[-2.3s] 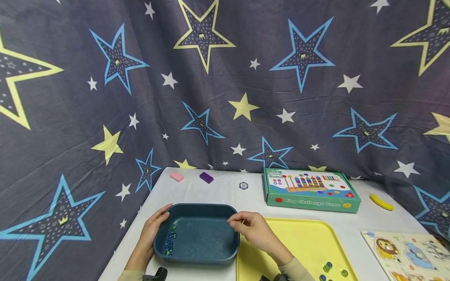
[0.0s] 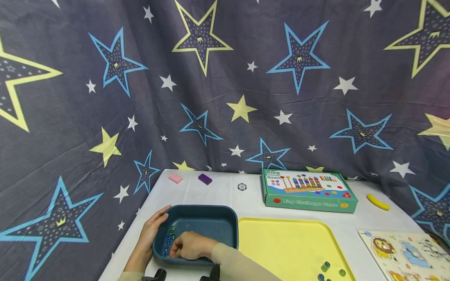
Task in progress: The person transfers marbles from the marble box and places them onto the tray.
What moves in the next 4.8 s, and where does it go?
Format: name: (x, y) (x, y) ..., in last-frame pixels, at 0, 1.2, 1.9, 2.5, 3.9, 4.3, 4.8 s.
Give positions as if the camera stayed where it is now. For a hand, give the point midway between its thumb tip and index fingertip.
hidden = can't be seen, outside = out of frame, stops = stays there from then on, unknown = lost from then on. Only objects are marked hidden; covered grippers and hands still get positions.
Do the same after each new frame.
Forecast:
blue glass marble: (171, 255) (201, 235) (247, 217) (251, 227) hidden (269, 250) (269, 250)
right hand: (179, 259) (205, 239) (250, 220) (256, 229) (242, 217) (208, 231) (181, 252)

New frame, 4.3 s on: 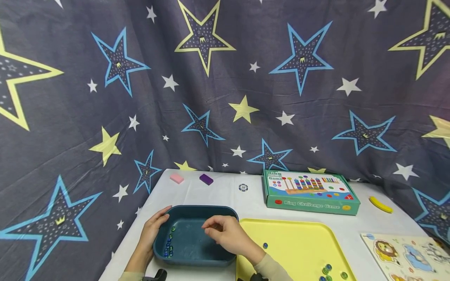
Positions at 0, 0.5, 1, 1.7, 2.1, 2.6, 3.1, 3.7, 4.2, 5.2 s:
green glass marble: hidden hidden hidden (169, 256) (170, 256) (181, 256) (200, 238) (241, 219) (251, 228) (251, 232)
right hand: (210, 231) (182, 252) (176, 256) (176, 259) (179, 259) (186, 254) (205, 239) (244, 219) (257, 227) (255, 233)

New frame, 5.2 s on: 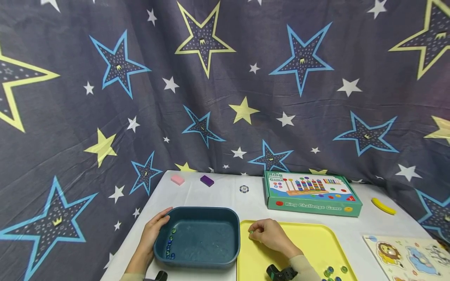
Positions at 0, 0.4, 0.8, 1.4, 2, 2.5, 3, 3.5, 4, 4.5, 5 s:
green glass marble: (251, 233) (253, 232) (319, 279) (319, 279) (319, 279) (319, 279) (319, 279) (319, 279) (319, 279) hidden hidden
blue glass marble: hidden hidden hidden hidden hidden hidden (168, 260) (168, 260) (167, 261) (172, 254) (206, 235)
right hand: (256, 235) (257, 235) (261, 225) (217, 232) (190, 252) (181, 258) (179, 263) (177, 264) (177, 262) (180, 254) (216, 235)

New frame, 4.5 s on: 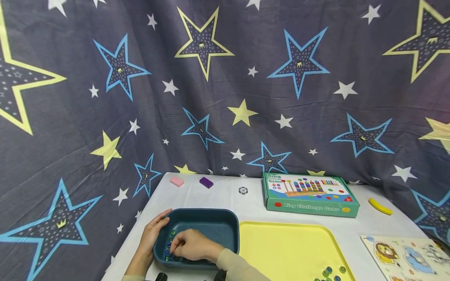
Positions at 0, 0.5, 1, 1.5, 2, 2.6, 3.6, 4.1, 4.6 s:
blue glass marble: (172, 252) (206, 233) (246, 220) (255, 221) (253, 231) (253, 231) (268, 242) stops
right hand: (179, 255) (215, 235) (250, 223) (260, 224) (259, 232) (259, 231) (207, 232) (188, 250) (179, 259)

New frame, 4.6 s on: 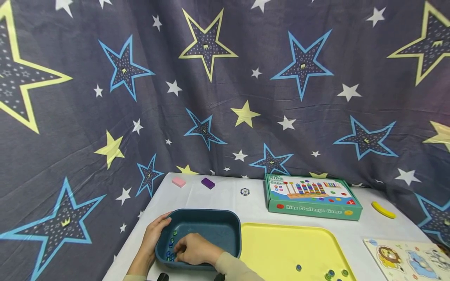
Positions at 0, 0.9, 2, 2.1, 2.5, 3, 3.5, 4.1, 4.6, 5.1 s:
blue glass marble: hidden (175, 260) (210, 242) (217, 238) (246, 226) (255, 232) (254, 234) (255, 234) (323, 260) (323, 260)
right hand: (181, 260) (183, 265) (215, 244) (222, 241) (248, 229) (260, 237) (260, 238) (259, 237) (264, 229) (237, 226)

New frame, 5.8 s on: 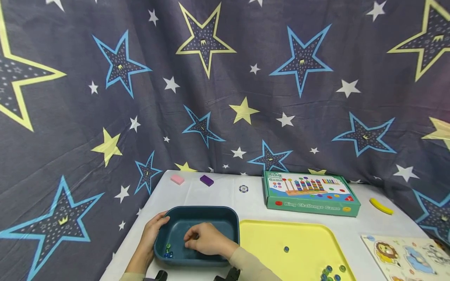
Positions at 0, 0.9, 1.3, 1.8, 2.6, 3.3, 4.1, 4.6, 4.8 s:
green glass marble: hidden (173, 255) (172, 255) (176, 255) (213, 227) (256, 217) (248, 230) (248, 230) (251, 231)
right hand: (190, 245) (182, 259) (180, 261) (182, 259) (218, 228) (261, 218) (254, 232) (254, 229) (256, 219)

